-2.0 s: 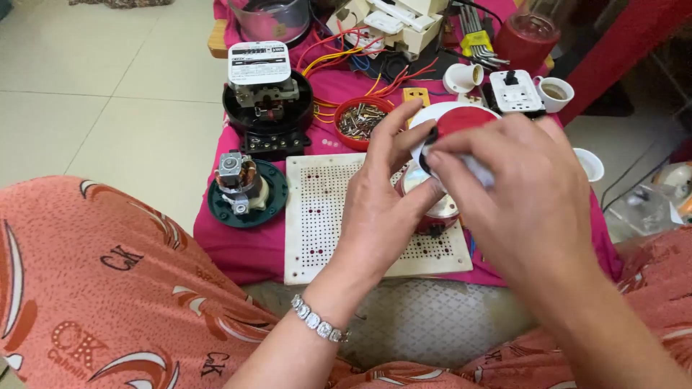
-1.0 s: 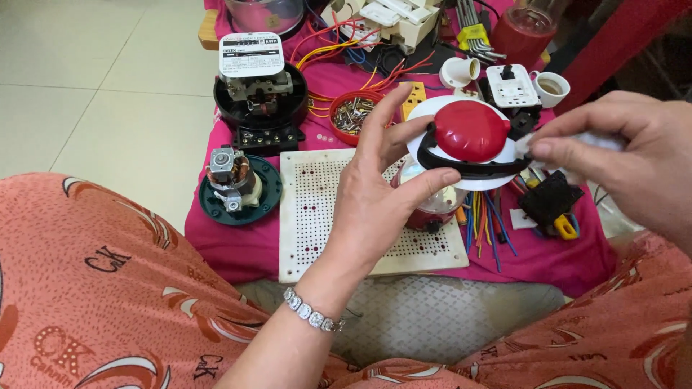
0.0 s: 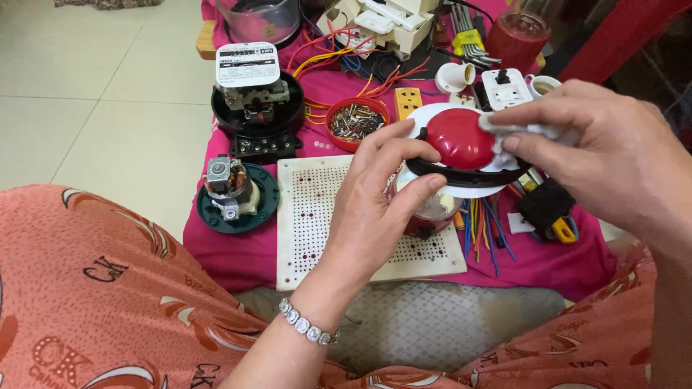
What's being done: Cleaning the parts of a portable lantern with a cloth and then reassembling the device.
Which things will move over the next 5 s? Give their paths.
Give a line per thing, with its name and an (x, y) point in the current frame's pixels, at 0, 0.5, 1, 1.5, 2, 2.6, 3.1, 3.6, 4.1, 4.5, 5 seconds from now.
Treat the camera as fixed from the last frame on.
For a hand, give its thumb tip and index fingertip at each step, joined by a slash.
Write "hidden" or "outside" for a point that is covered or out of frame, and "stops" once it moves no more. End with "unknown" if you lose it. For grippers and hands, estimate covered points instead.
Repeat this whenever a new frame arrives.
red and white portable lantern: (448, 173) (444, 171) (445, 175) (453, 179) (453, 180) (454, 185) (455, 182) (455, 176) (443, 167) (402, 166) (388, 164)
small white cleaning cloth: (517, 136) (469, 101) (425, 111) (438, 109) (511, 123) (416, 126) (434, 115) (543, 170) (504, 152) (490, 152) (478, 154)
left hand: (442, 182)/(436, 161) (434, 177)/(432, 154) (438, 180)/(436, 159) (442, 184)/(439, 159) (438, 184)/(435, 159) (443, 187)/(438, 164) (446, 187)/(441, 164) (453, 186)/(441, 168) (440, 92)/(413, 86) (319, 118)/(344, 116) (294, 158)/(324, 146)
right hand: (515, 146)/(501, 125) (484, 97)/(477, 101) (436, 100)/(431, 108) (455, 107)/(443, 105) (503, 110)/(488, 122) (429, 119)/(417, 120) (438, 109)/(439, 116) (526, 134)/(510, 147) (509, 119)/(483, 136) (498, 136)/(481, 126) (492, 146)/(477, 142)

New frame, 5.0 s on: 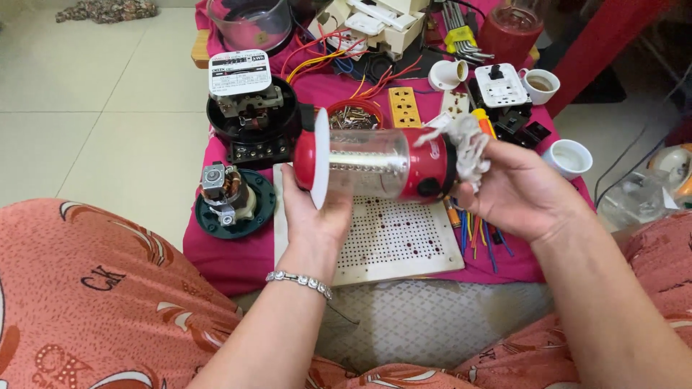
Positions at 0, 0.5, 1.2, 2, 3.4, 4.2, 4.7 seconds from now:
red and white portable lantern: (378, 163) (396, 141) (370, 126) (361, 137) (368, 133) (369, 126) (375, 131)
small white cleaning cloth: (467, 149) (473, 130) (446, 95) (401, 188) (390, 217) stops
left hand: (286, 161)/(316, 148) (309, 148)/(334, 147) (304, 158)/(348, 142) (300, 167)/(333, 152) (299, 161)/(333, 146) (301, 160)/(340, 147) (302, 163)/(334, 151)
right hand: (480, 141)/(466, 138) (488, 124)/(463, 107) (468, 103)/(461, 76) (374, 189)/(381, 181) (374, 212)/(370, 206) (386, 166)/(386, 166) (372, 214)/(368, 209)

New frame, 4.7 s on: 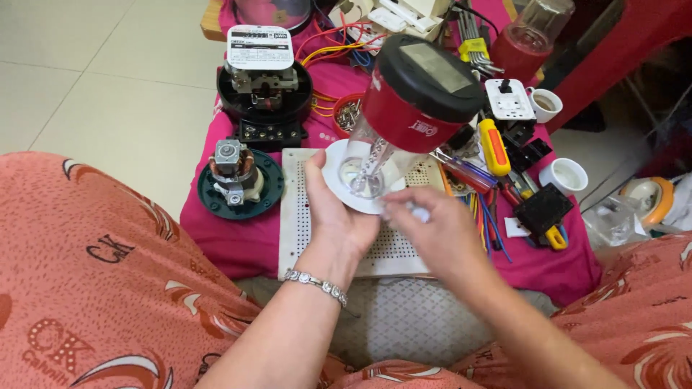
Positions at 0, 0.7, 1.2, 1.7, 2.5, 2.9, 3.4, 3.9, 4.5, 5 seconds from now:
red and white portable lantern: (398, 128) (391, 127) (406, 117) (385, 99) (401, 115) (407, 126) (397, 108) (436, 88) (503, 112) (444, 138)
small white cleaning cloth: (409, 212) (415, 202) (337, 184) (336, 188) hidden hidden (431, 207) hidden hidden hidden
left hand: (321, 149)/(351, 142) (318, 143)/(351, 137) (316, 152)/(358, 154) (307, 146)/(350, 143) (329, 134)/(369, 128) (328, 142)/(364, 137) (320, 133)/(359, 126) (345, 127)/(375, 124) (357, 130)/(389, 145) (366, 155)/(388, 164)
right hand: (390, 209)/(385, 204) (392, 197)/(389, 197) (347, 199)/(339, 182) (348, 203)/(336, 181) (428, 144)/(416, 154) (407, 187)/(411, 192) (434, 182)/(422, 173) (427, 130)/(417, 136) (441, 158)/(432, 153) (439, 159)/(431, 152)

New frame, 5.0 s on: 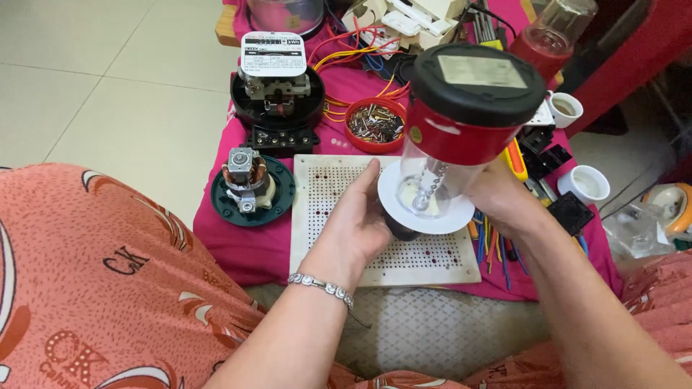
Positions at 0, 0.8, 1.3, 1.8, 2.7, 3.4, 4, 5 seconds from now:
red and white portable lantern: (452, 143) (377, 124) (400, 128) (391, 132) (395, 134) (402, 134) (410, 139) (397, 128)
small white cleaning cloth: hidden (457, 134) (446, 147) (414, 211) (425, 206) (436, 216) hidden hidden
left hand: (372, 160)/(394, 169) (347, 148)/(369, 152) (357, 148)/(377, 154) (341, 147)/(363, 150) (353, 149)/(372, 152) (348, 144)/(369, 148) (354, 147)/(374, 150) (345, 148)/(369, 148)
right hand: (447, 164)/(438, 156) (452, 153)/(454, 109) (428, 155)/(432, 143) (399, 217)/(400, 201) (427, 205)/(417, 196) (419, 186)/(417, 197) (438, 170)/(437, 174) (429, 149)/(425, 136)

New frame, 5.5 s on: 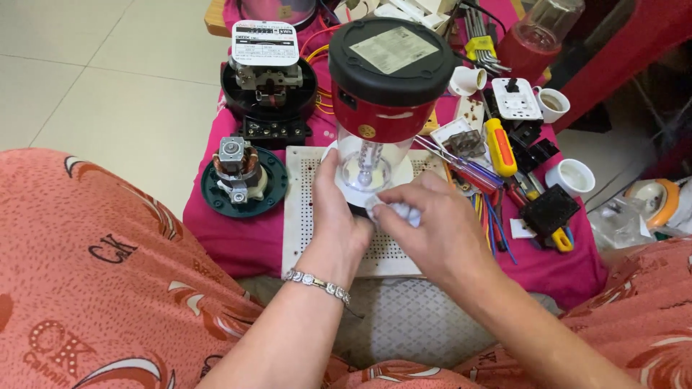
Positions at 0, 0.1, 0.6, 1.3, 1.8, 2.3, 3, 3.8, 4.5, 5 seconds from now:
red and white portable lantern: (379, 121) (382, 124) (390, 123) (380, 112) (396, 106) (374, 99) (370, 103) (392, 103) (400, 104) (388, 118)
small white cleaning cloth: (396, 210) (410, 205) (427, 165) (341, 190) (329, 180) (350, 186) (398, 166) (413, 148) (424, 136) (387, 202)
left hand: (327, 146)/(352, 146) (329, 145)/(357, 146) (334, 145)/(357, 146) (300, 144)/(345, 147) (326, 153)/(360, 157) (306, 147)/(340, 131) (307, 140)/(342, 118) (327, 128)/(357, 132) (339, 126)/(377, 139) (314, 133)/(351, 143)
right hand: (379, 212)/(383, 203) (392, 203)/(397, 194) (412, 164)/(411, 161) (349, 197)/(340, 190) (343, 190)/(331, 179) (371, 202)/(365, 186) (416, 167)/(397, 161) (413, 131)/(408, 126) (414, 139)/(424, 130) (389, 192)/(392, 191)

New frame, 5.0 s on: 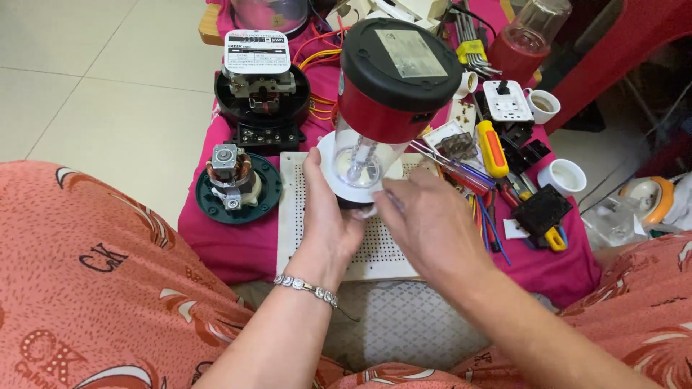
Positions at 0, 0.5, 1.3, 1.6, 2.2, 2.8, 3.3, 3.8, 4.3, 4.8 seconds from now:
red and white portable lantern: (378, 121) (369, 113) (383, 104) (389, 110) (397, 115) (415, 116) (371, 107) (399, 137) (415, 161) (414, 164)
small white cleaning cloth: (378, 205) (351, 208) hidden hidden (341, 188) (335, 168) (384, 193) (499, 149) (438, 156) (428, 155)
left hand: (305, 138)/(344, 146) (299, 140)/(351, 144) (315, 134)/(355, 142) (323, 138)/(363, 150) (311, 153)/(355, 161) (311, 153)/(354, 157) (321, 130)/(350, 141) (361, 121)/(344, 70) (396, 174)/(350, 115) (399, 185)/(362, 127)
right hand: (380, 196)/(384, 194) (357, 200)/(361, 195) (406, 148)/(411, 142) (407, 152)/(412, 146) (343, 188)/(345, 188) (346, 183)/(342, 168) (397, 193)/(386, 180) (513, 131)/(499, 129) (442, 145)/(442, 127) (437, 156)/(435, 139)

